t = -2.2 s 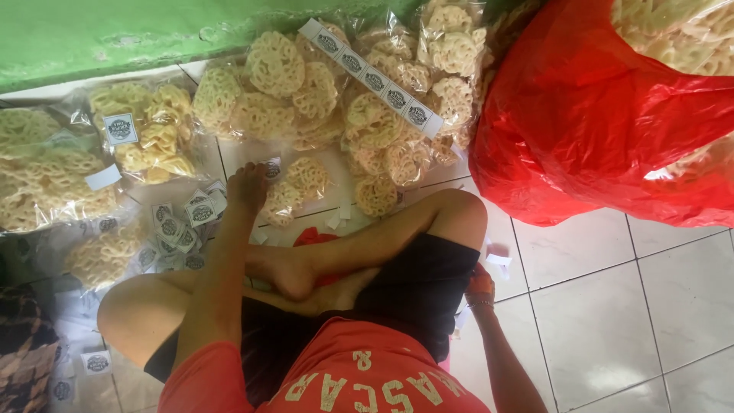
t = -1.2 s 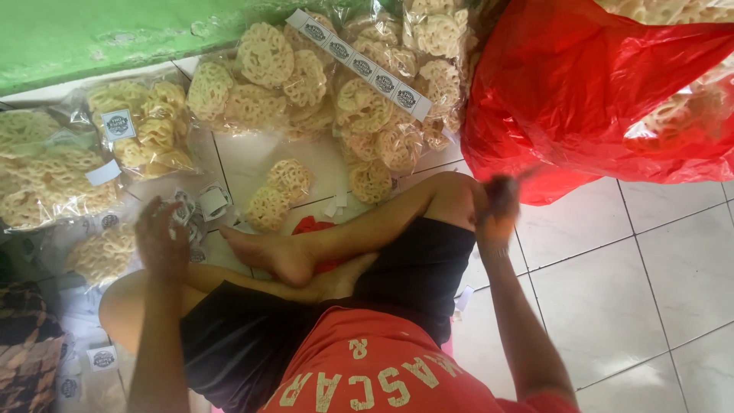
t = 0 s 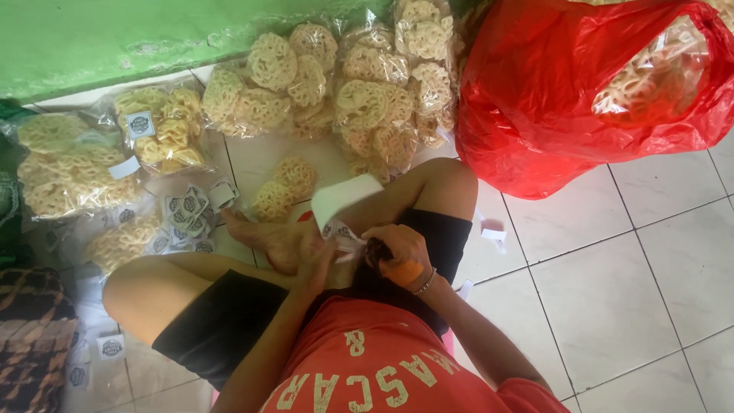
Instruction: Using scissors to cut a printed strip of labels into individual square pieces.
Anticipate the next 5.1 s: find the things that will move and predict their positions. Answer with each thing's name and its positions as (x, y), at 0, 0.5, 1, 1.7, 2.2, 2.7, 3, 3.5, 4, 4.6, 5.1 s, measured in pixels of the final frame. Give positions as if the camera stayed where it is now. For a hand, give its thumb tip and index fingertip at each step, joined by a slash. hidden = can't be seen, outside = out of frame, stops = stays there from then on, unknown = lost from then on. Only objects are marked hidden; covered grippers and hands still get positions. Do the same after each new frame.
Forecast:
black-handled scissors: (377, 251) (418, 191) (375, 220) (348, 177) (354, 181) (356, 185) (356, 186) (358, 188) (359, 185) (362, 185) (370, 188)
printed paper label strip: (343, 210) (262, 234) (213, 195) (223, 173) (238, 179) (244, 183) (244, 183) (245, 183) (249, 188) (251, 187) (258, 187)
left hand: (342, 228)/(339, 224) (292, 224)/(333, 219) (246, 172)/(295, 181) (262, 157)/(298, 154) (276, 160)/(310, 155) (280, 167)/(312, 162) (282, 169)/(313, 164) (282, 169)/(314, 168) (291, 173)/(322, 179) (293, 170)/(326, 183) (308, 167)/(337, 186)
right hand: (370, 244)/(370, 228) (377, 215)/(394, 195) (350, 223)/(361, 226) (334, 197)/(335, 179) (339, 198)/(343, 186) (344, 205)/(347, 196) (342, 205)/(346, 198) (341, 209)/(346, 200) (345, 200)/(349, 192) (346, 204)/(351, 196) (354, 203)/(360, 202)

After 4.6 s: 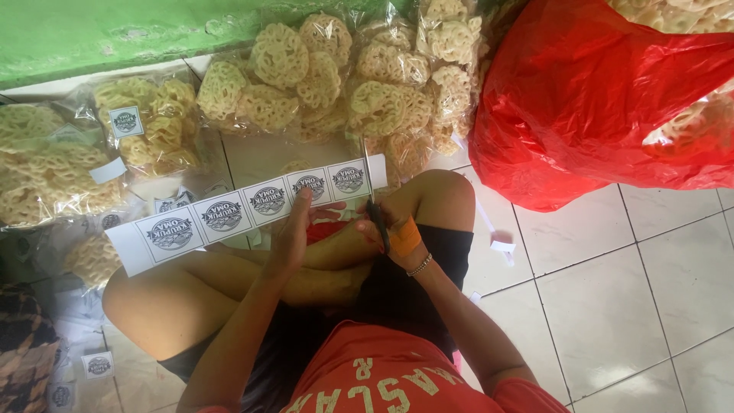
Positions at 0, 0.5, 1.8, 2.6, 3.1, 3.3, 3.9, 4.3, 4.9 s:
black-handled scissors: (373, 201) (381, 204) (331, 204) (317, 192) (321, 191) (323, 192) stops
printed paper label strip: (252, 206) (264, 212) (222, 192) (223, 197) (227, 197) (227, 198) (228, 200) (241, 203) (243, 203)
left hand: (300, 187)/(333, 198) (320, 188)/(349, 205) (290, 168)/(307, 183) (288, 173)/(299, 175) (292, 174)/(300, 176) (296, 176)/(300, 177) (302, 176)/(301, 177) (322, 199)/(313, 181) (317, 199)/(319, 183)
right hand: (356, 223)/(359, 211) (365, 222)/(370, 219) (321, 226)/(320, 215) (302, 212)/(314, 217) (310, 213)/(313, 204) (311, 215)/(315, 205) stops

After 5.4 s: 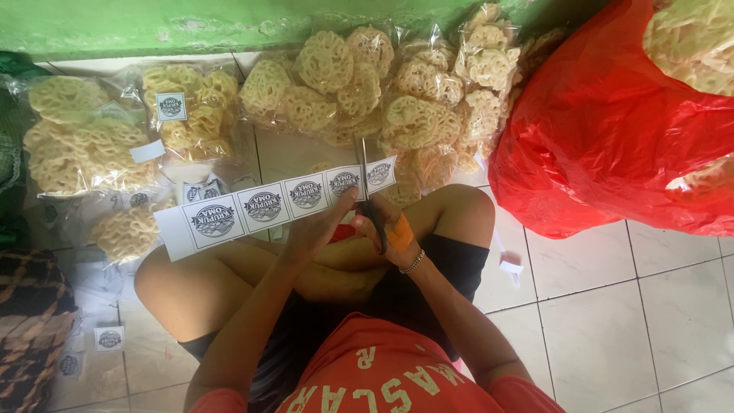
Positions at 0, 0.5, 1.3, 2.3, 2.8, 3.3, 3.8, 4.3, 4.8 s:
black-handled scissors: (367, 200) (366, 199) (406, 185) (354, 209) (355, 206) (355, 204) (357, 201) stops
printed paper label strip: (280, 203) (280, 202) (275, 208) (281, 187) (283, 188) (285, 187) (291, 190) (296, 192) (297, 191)
left hand: (351, 204)/(356, 194) (343, 199)/(352, 191) (366, 208)/(359, 205) (329, 197)/(330, 176) (335, 191)/(325, 174) (333, 197)/(329, 174) (341, 196)/(336, 181) (342, 190)/(336, 188) (342, 190)/(334, 188)
right hand: (353, 218)/(356, 215) (353, 217)/(356, 214) (368, 200)/(385, 184) (340, 231)/(338, 215) (343, 223)/(341, 215) (342, 225)/(343, 216) (344, 225)/(345, 216) stops

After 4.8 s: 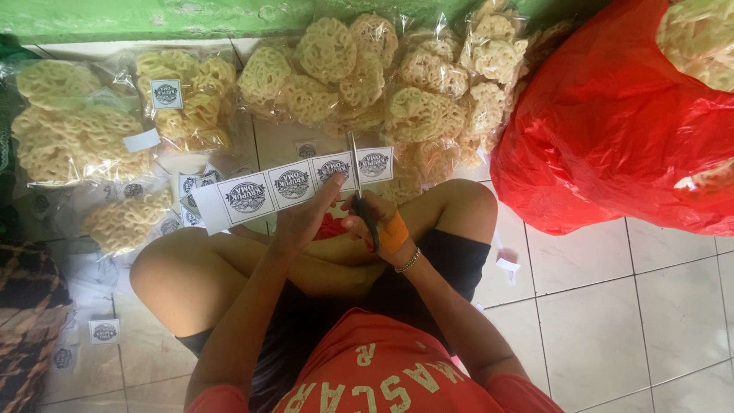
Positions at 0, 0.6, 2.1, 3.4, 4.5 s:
black-handled scissors: (358, 193) (362, 193) (397, 179) (348, 204) (346, 203)
left hand: (341, 184)/(332, 182) (340, 197)/(342, 181) (325, 176)/(327, 195) (330, 178)/(329, 181) (331, 178)/(328, 176)
right hand: (345, 217)/(346, 207) (349, 213)/(349, 208) (362, 201)/(373, 181) (334, 226)/(338, 223) (335, 226)/(336, 215)

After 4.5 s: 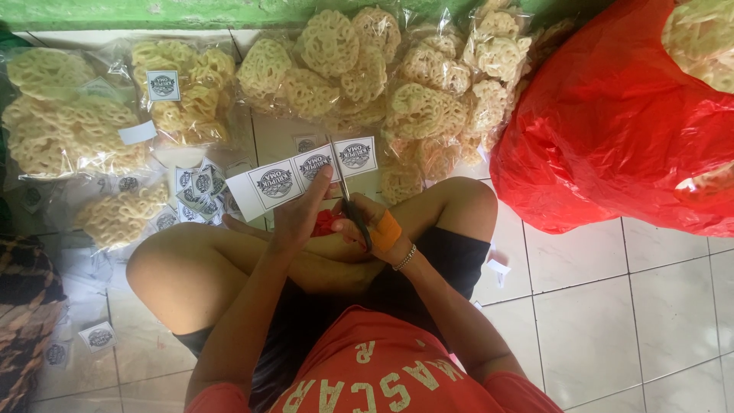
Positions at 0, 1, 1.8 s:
left hand: (333, 173)/(329, 171) (338, 180)/(324, 144) (339, 179)/(324, 143)

